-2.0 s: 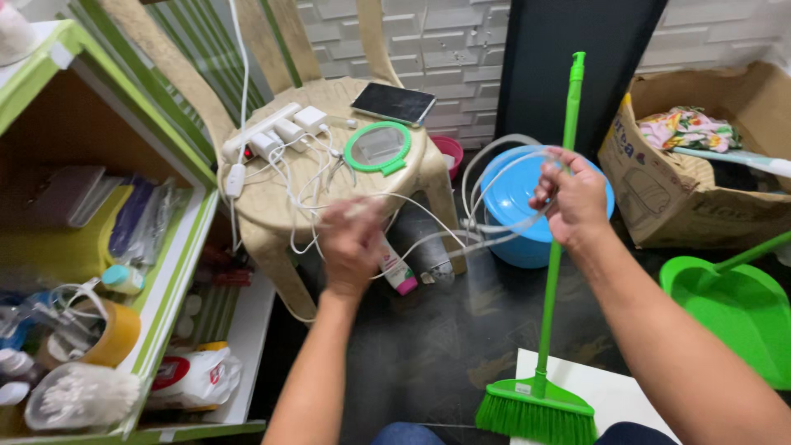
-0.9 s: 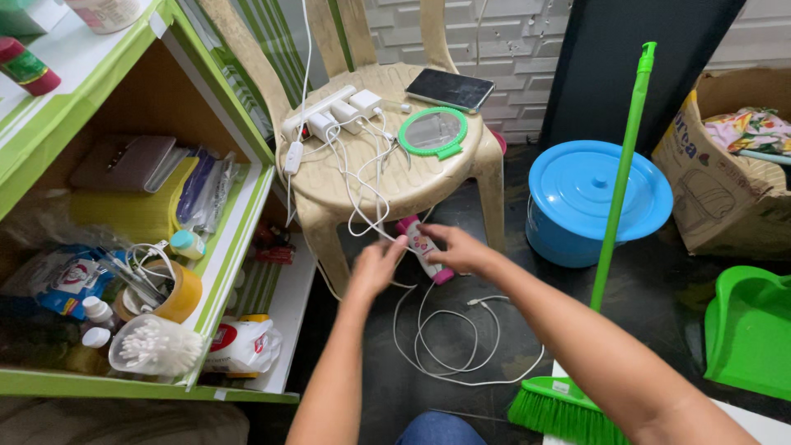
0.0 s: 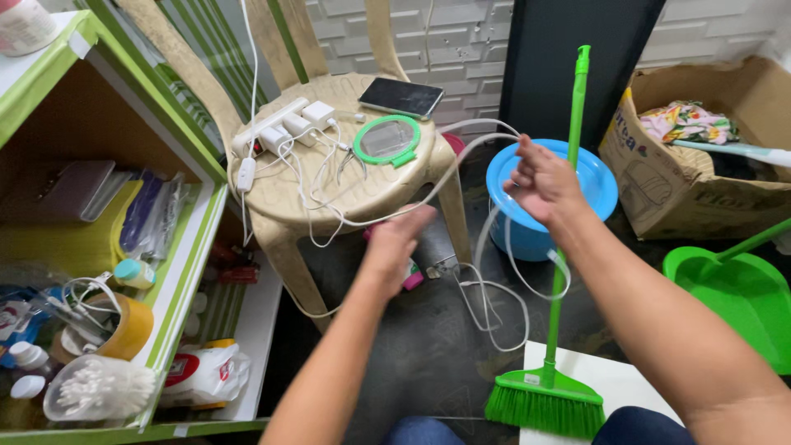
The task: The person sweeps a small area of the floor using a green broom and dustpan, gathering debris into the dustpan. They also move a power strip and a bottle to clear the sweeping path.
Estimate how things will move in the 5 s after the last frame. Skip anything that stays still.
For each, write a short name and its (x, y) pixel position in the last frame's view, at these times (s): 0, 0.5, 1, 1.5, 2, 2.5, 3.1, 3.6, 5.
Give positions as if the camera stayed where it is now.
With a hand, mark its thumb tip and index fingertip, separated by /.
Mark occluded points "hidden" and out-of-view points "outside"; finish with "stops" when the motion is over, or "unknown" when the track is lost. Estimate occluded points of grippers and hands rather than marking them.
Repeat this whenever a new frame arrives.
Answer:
bunch of white charging cables: (463, 192) (489, 180) (452, 196) (441, 196) (426, 199) (445, 174) (465, 186) (430, 191) (328, 100)
left hand: (418, 218)/(415, 204) (436, 251)/(439, 260) (378, 146)/(388, 138) (363, 121)/(373, 104) (365, 236)/(366, 225) (439, 257)/(435, 222) (427, 232)/(430, 241) (415, 189)/(426, 198) (281, 144)/(285, 143)
right hand: (524, 139)/(520, 152) (590, 87)/(581, 100) (503, 202)/(495, 203) (459, 213)/(450, 211) (496, 173)/(490, 166) (487, 124)/(477, 129) (567, 118)/(562, 114) (506, 207)/(505, 171) (416, 146)/(434, 107)

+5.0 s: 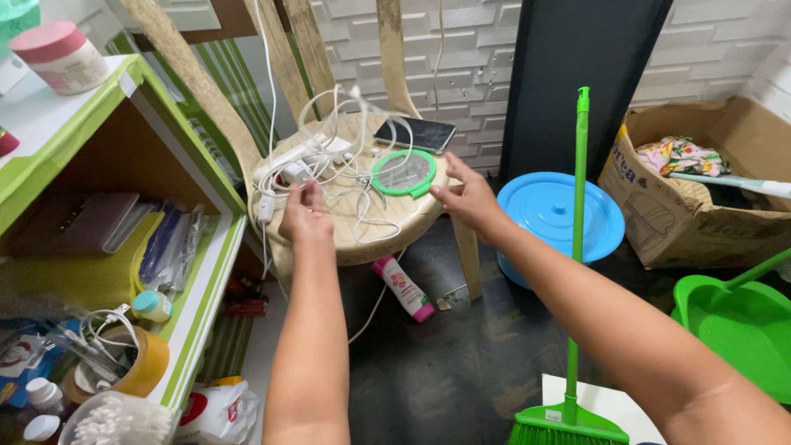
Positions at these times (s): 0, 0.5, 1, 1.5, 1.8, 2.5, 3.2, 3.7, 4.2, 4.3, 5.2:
white and pink bottle: (403, 288) (403, 288) (403, 288) (403, 288) (425, 290) (408, 299) (404, 302) (407, 297) (477, 312) (465, 303) (441, 277)
left hand: (297, 188)/(300, 186) (385, 211)/(352, 184) (384, 208)/(377, 202) (440, 316)/(448, 306) (444, 328)/(451, 305) (436, 332)/(433, 327) (407, 337)/(391, 316) (414, 325)/(397, 310) (452, 299)/(445, 289) (445, 283)/(440, 275) (433, 325)/(410, 289)
right hand: (433, 190)/(449, 153) (411, 236)/(413, 197) (412, 233)/(413, 193) (458, 293)/(439, 252) (490, 344)/(469, 301) (493, 346)/(478, 306) (484, 349)/(471, 309) (477, 349)/(463, 309) (445, 335)/(452, 286) (463, 332)/(471, 292) (498, 226)/(463, 237)

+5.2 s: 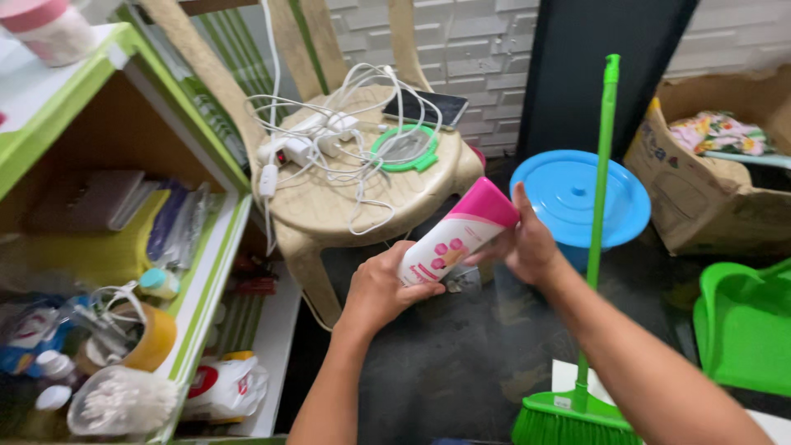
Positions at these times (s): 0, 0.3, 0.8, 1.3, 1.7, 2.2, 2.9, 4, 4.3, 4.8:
white and pink bottle: (452, 241) (426, 252) (303, 218) (316, 196) (311, 195) (319, 189) (269, 237) (220, 239) stops
cream power cord: (328, 328) (328, 328) (328, 328) (328, 328) (328, 328) (328, 328) (328, 328) (328, 328) (328, 328) (384, 292)
left hand: (442, 293)/(418, 255) (405, 305)/(405, 246) (313, 263)/(300, 225) (331, 227)/(308, 200) (344, 239)/(304, 195) (337, 245)/(308, 197) (275, 294)/(249, 243) (369, 243)/(371, 220) (415, 252)/(424, 240) (383, 301)/(385, 291)
right hand: (517, 189)/(477, 202) (479, 185)/(458, 186) (443, 201)/(430, 196) (454, 215)/(445, 212) (453, 219)/(445, 216) (452, 226)/(443, 222) (322, 227)/(338, 181) (388, 244)/(379, 224) (531, 226)/(541, 204) (567, 253)/(572, 258)

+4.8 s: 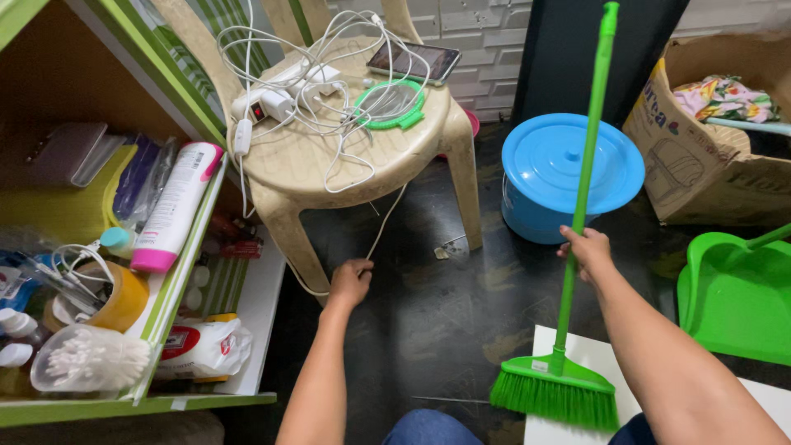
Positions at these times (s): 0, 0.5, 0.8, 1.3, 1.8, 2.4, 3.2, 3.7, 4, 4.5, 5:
green broom: (577, 235) (500, 208) (434, 194) (468, 193) (421, 240) (407, 237) (419, 213) (428, 210) (460, 206) (487, 246) (534, 261)
cream power cord: (363, 263) (355, 288) (359, 285) (349, 232) (336, 219) (334, 215) (341, 215) (346, 213) (348, 213) (353, 213) (358, 215)
left hand: (367, 272)/(369, 262) (360, 305)/(360, 291) (367, 296)/(354, 275) (352, 235)/(359, 233) (341, 221)/(345, 216) (337, 211)/(342, 206) (348, 212)/(353, 207) (352, 211)/(357, 206) (354, 212)/(359, 209) (358, 213)/(362, 209) (361, 216)/(365, 214)
right hand: (560, 226)/(565, 231) (518, 174)/(531, 198) (526, 142)/(538, 184) (584, 115)/(581, 168) (439, 231)/(442, 244) (416, 234)/(421, 241) (476, 200)/(473, 227) (502, 189)/(503, 217) (525, 182)/(523, 210) (540, 206)/(542, 239) (562, 210)/(565, 245)

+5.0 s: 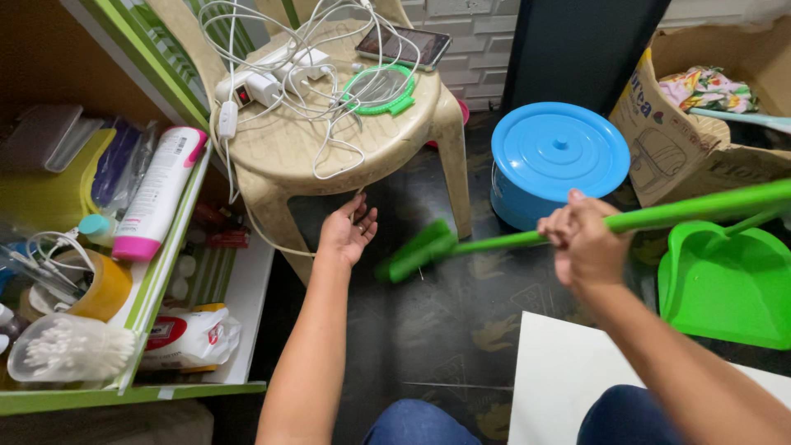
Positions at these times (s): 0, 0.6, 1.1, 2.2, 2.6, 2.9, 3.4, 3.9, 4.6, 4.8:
green broom: (571, 230) (605, 218) (576, 218) (485, 280) (442, 222) (386, 231) (430, 214) (469, 207) (505, 204) (485, 257)
cream power cord: (356, 198) (356, 200) (326, 222) (277, 254) (278, 243) (272, 248) (252, 257) (266, 266) (285, 259) (284, 261)
left hand: (358, 199)/(362, 198) (358, 203)/(363, 201) (330, 226)/(336, 220) (287, 255)/(288, 250) (286, 245)/(287, 240) (281, 250)/(284, 246) (259, 261)/(262, 254) (274, 265)/(278, 259) (289, 262)/(292, 256) (288, 263)/(291, 259)
right hand: (569, 191)/(571, 226) (614, 184)/(626, 223) (571, 194)/(579, 222) (466, 272)/(466, 283) (435, 205)/(439, 221) (369, 221)/(365, 225) (424, 199)/(427, 218) (451, 196)/(451, 216) (501, 179)/(507, 201) (470, 240)/(482, 256)

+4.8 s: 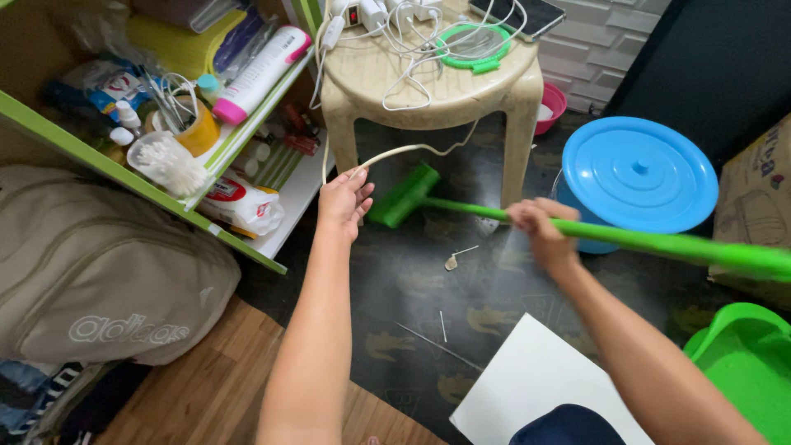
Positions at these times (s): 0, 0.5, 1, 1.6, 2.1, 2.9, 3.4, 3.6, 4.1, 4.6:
green broom: (541, 222) (481, 232) (529, 206) (395, 219) (442, 219) (523, 252) (588, 230) (656, 222) (704, 227) (736, 253)
cream power cord: (358, 168) (333, 169) (336, 182) (316, 180) (318, 204) (360, 203) (381, 189) (389, 197) (405, 208) (418, 225)
left hand: (362, 171)/(365, 169) (339, 172)/(343, 170) (345, 183)/(348, 180) (327, 182)/(329, 177) (336, 206)/(331, 195) (370, 200)/(366, 207) (389, 185)/(388, 193) (398, 193)/(395, 202) (412, 211)/(406, 211) (426, 232)/(417, 219)
right hand: (534, 202)/(540, 221) (479, 220)/(483, 245) (521, 181)/(534, 216) (377, 208)/(374, 220) (434, 203)/(442, 229) (513, 239)/(532, 261) (589, 207)/(592, 230) (664, 196)/(668, 223) (708, 201)/(712, 224) (743, 229)/(748, 260)

